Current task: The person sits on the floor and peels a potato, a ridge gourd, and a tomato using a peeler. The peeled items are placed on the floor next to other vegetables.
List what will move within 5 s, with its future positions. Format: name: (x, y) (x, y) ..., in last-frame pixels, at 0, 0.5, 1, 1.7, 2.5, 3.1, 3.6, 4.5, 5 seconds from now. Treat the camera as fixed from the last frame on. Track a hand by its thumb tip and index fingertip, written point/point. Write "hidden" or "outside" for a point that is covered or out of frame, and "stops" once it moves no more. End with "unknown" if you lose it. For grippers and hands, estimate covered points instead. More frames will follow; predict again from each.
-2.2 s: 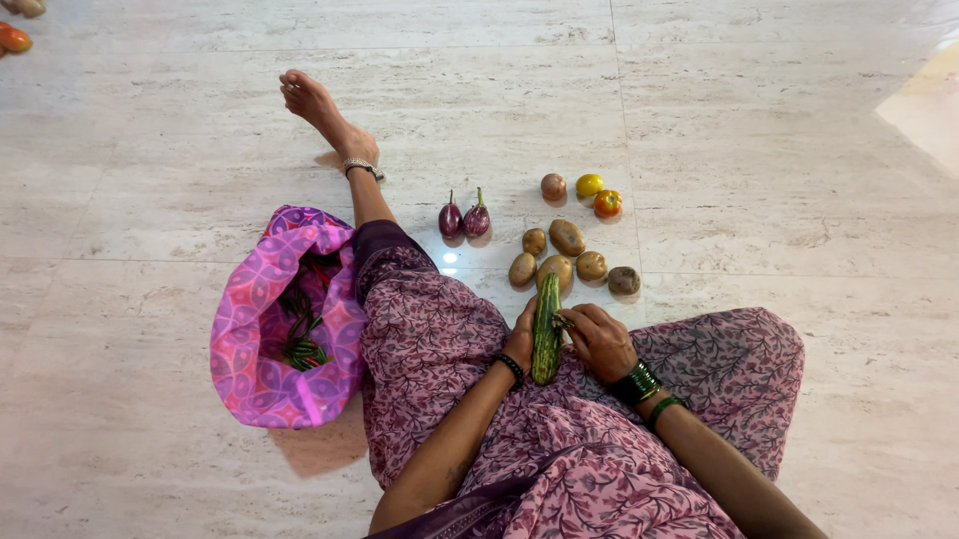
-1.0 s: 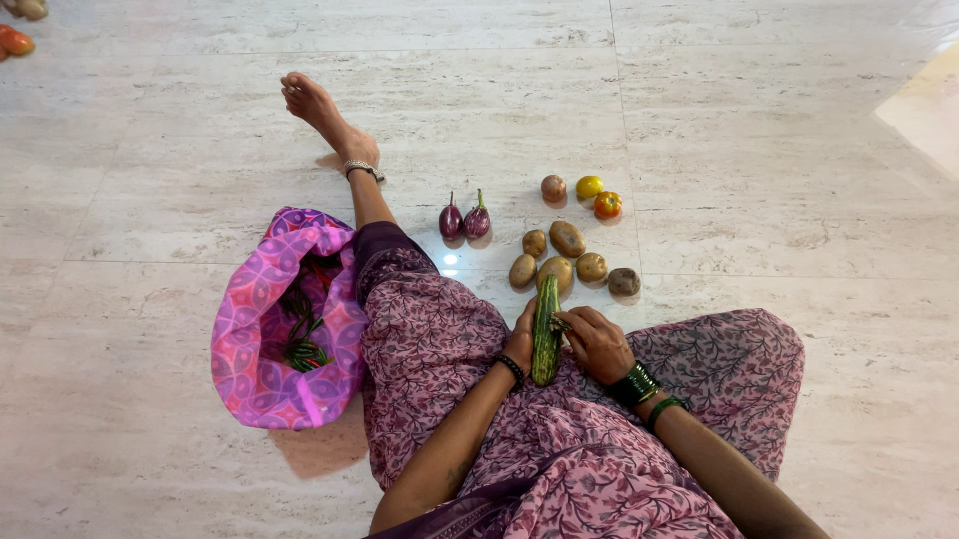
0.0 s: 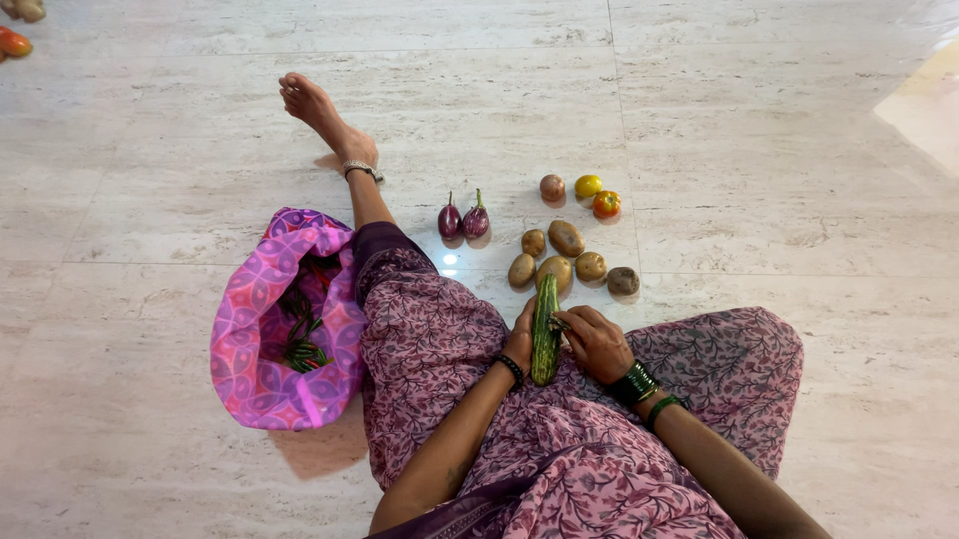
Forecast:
left hand: (536, 303)/(549, 290) (531, 298)/(550, 293) (548, 311)/(559, 295) (545, 309)/(548, 286) (554, 315)/(565, 295) (538, 307)/(547, 290) (519, 297)/(536, 284) (524, 301)/(539, 289) (549, 314)/(559, 295)
right hand: (566, 330)/(557, 312) (561, 344)/(551, 322) (582, 322)/(572, 303) (568, 337)/(555, 315) (585, 321)/(572, 299) (567, 343)/(556, 318) (568, 338)/(554, 315) (569, 339)/(554, 315) (578, 327)/(564, 306)

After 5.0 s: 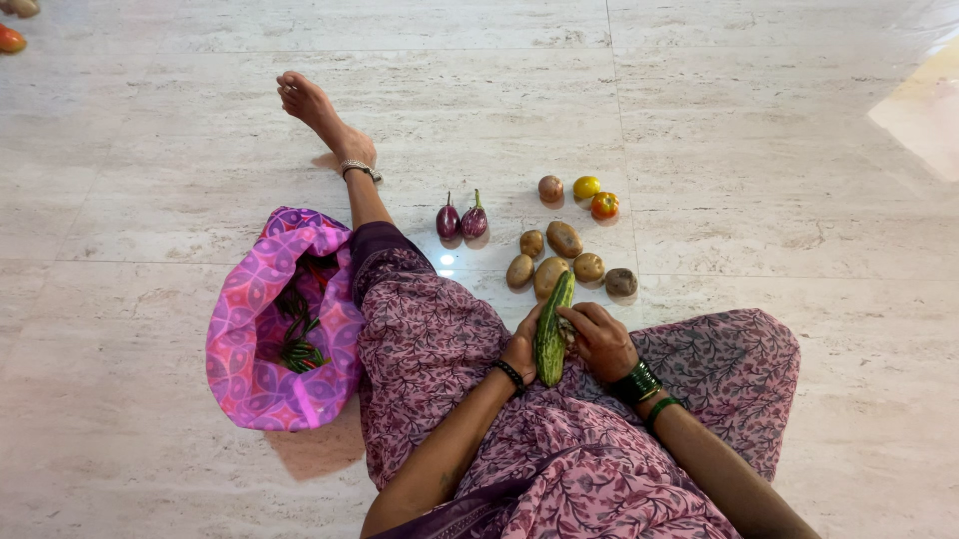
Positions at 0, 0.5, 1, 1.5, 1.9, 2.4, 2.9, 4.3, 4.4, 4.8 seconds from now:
green ridge gourd: (551, 329) (532, 311) (556, 332) (536, 311) (557, 328) (534, 307) (557, 329) (547, 327) (544, 323) (525, 314)
small metal peeler: (566, 325) (546, 345) (571, 323) (547, 347) (574, 318) (544, 348) (574, 317) (568, 325) (562, 327) (542, 355)
left hand: (547, 314)/(557, 296) (518, 302)/(531, 285) (550, 317)/(562, 303) (521, 304)/(535, 290) (550, 316)/(563, 302) (519, 298)/(538, 289) (552, 317)/(563, 301) (535, 305)/(550, 298) (528, 305)/(545, 299) (515, 300)/(530, 291)
right hand: (576, 328)/(561, 306) (559, 347)/(541, 325) (580, 324)/(565, 302) (559, 349)/(542, 327) (582, 322)/(569, 298) (558, 350)/(538, 330) (584, 322)/(569, 297) (578, 327)/(562, 305) (571, 331)/(556, 311) (555, 360)/(537, 337)

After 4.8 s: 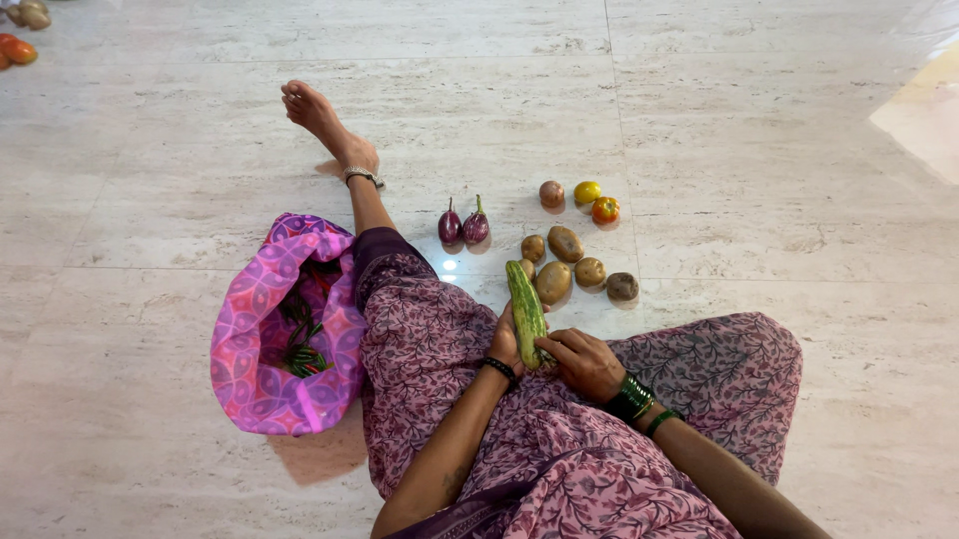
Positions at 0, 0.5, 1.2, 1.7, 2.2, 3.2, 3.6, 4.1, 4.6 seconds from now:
green ridge gourd: (527, 316) (561, 338) (530, 318) (565, 347) (529, 321) (534, 326) (560, 346) (544, 336) (553, 344)
small metal peeler: (544, 356) (582, 317) (545, 358) (589, 314) (547, 355) (546, 356) (581, 320) (559, 342) (567, 331)
left hand: (517, 302)/(532, 293) (556, 317)/(573, 307) (512, 294)/(536, 292) (565, 325)/(581, 310) (520, 305)/(534, 299) (524, 303)/(538, 296) (561, 325)/(577, 315) (533, 309)/(550, 304) (551, 320)/(569, 317)
right hand: (557, 361)/(539, 339) (591, 323)/(577, 298) (554, 366)/(539, 340) (593, 318)/(584, 295) (557, 361)/(539, 335) (559, 362)/(540, 337) (590, 325)/(575, 301) (568, 343)/(553, 321) (575, 337)/(563, 313)

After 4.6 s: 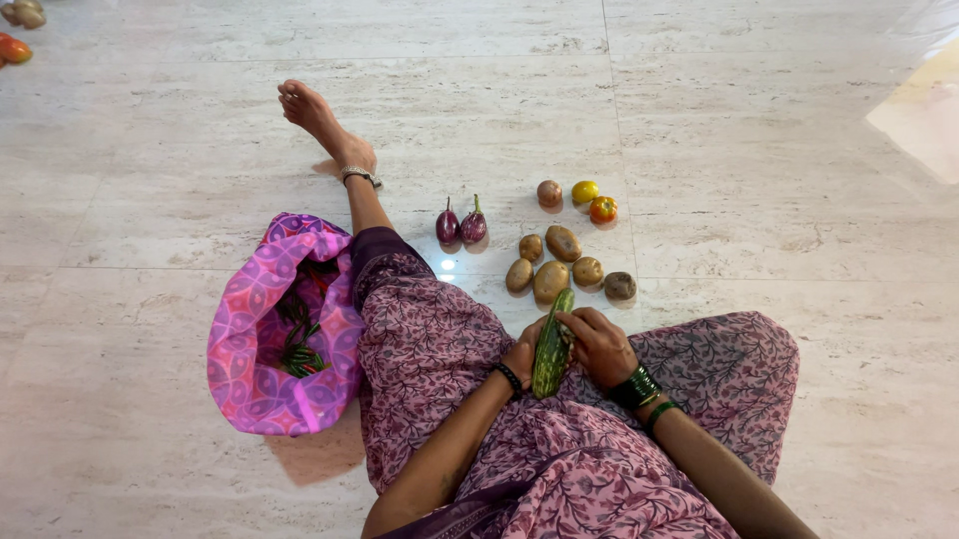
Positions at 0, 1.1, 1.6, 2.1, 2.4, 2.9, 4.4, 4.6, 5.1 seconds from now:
green ridge gourd: (551, 344) (541, 336) (558, 346) (543, 335) (528, 320) (555, 343) (558, 348) (556, 347) (546, 337)
small metal peeler: (565, 331) (554, 346) (578, 316) (561, 340) (546, 358) (576, 326) (588, 313) (582, 318) (561, 342)
left hand: (549, 321)/(567, 318) (530, 309)/(544, 297) (555, 324)/(558, 299) (536, 314)/(540, 292) (511, 301)/(525, 287) (553, 321)/(562, 299) (559, 330)/(568, 304) (557, 328)/(564, 303) (538, 316)/(547, 297)
right hand: (573, 337)/(561, 313) (563, 351)/(547, 327) (582, 322)/(576, 303) (566, 340)/(557, 323) (555, 362)/(541, 339) (582, 328)/(572, 309) (590, 317)/(585, 299) (586, 321)/(578, 305) (568, 346)/(555, 326)

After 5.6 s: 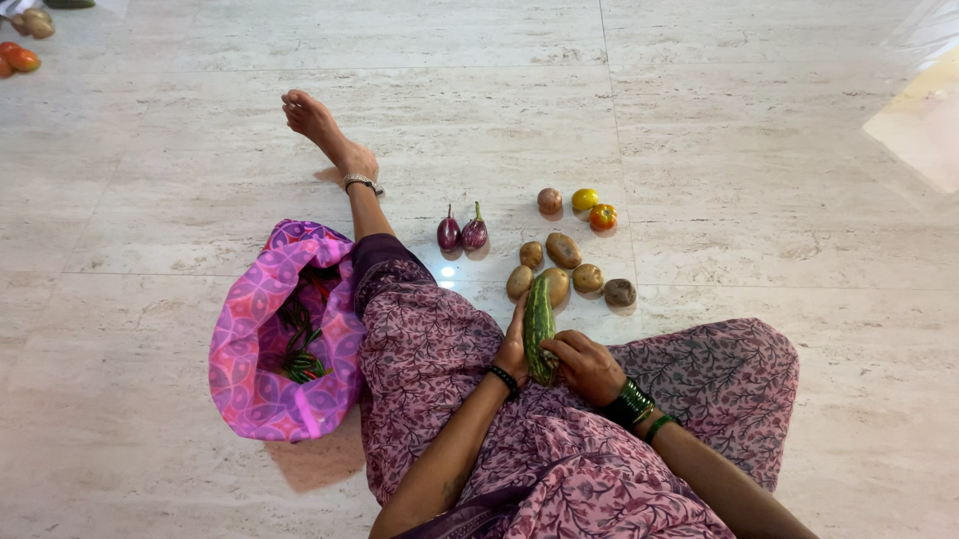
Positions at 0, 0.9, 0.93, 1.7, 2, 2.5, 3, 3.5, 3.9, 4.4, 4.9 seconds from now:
green ridge gourd: (538, 329) (538, 334) (540, 334) (556, 348) (538, 330) (559, 353) (539, 332) (555, 351) (533, 327) (558, 347) (537, 329)
small metal peeler: (550, 358) (544, 367) (544, 367) (582, 324) (545, 367) (588, 318) (546, 362) (579, 324) (546, 360) (585, 317) (548, 360)
left hand: (526, 310)/(530, 289) (531, 319)/(540, 298) (531, 320)/(540, 299) (555, 333)/(562, 307) (531, 316)/(539, 293) (559, 333)/(568, 310) (530, 317)/(542, 300) (554, 328)/(567, 311) (518, 305)/(538, 303) (555, 328)/(569, 315) (528, 314)/(538, 295)
right hand: (560, 357)/(544, 340) (554, 374)/(537, 348) (555, 373)/(537, 348) (587, 328)/(577, 308) (556, 369)/(539, 349) (592, 322)/(582, 303) (556, 366)/(541, 342) (587, 331)/(574, 308) (558, 363)/(540, 342) (591, 322)/(580, 301) (555, 359)/(545, 344)

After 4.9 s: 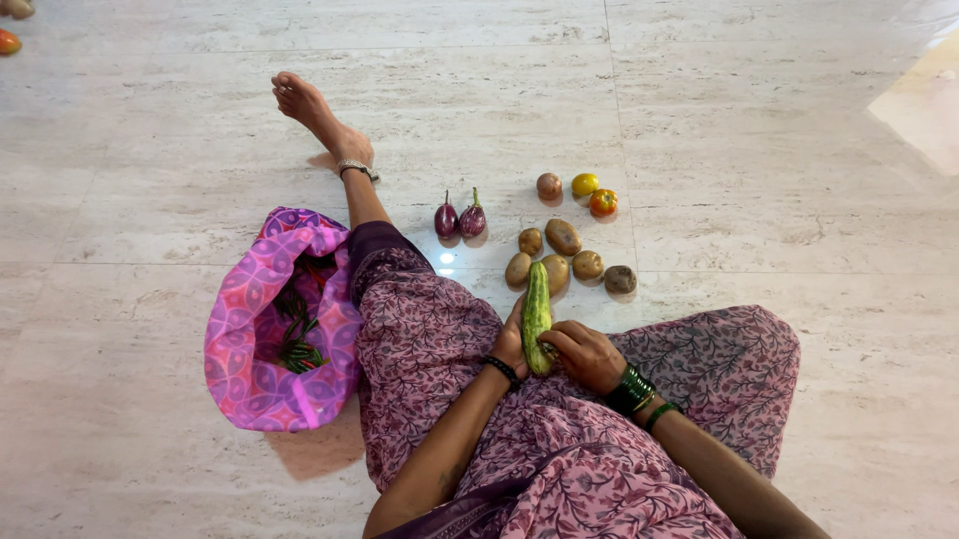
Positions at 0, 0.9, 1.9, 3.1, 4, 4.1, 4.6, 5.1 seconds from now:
green ridge gourd: (536, 319) (522, 309) (542, 322) (544, 327) (555, 338) (550, 331) stops
small metal peeler: (547, 350) (544, 348) (559, 333) (562, 331) (577, 316) (571, 324) (559, 337) (565, 330)
left hand: (527, 303)/(537, 285) (504, 295)/(528, 295) (529, 307)/(542, 293) (532, 305)/(548, 294) (552, 316)/(568, 303) (544, 310)/(559, 300) (534, 301)/(553, 307) (537, 305)/(557, 310)
right hand: (555, 349)/(544, 334) (556, 352)/(543, 337) (567, 335)/(555, 319) (567, 333)/(556, 316) (583, 318)/(572, 300) (577, 326)/(564, 309) (563, 339)/(552, 320) (570, 330)/(558, 313)

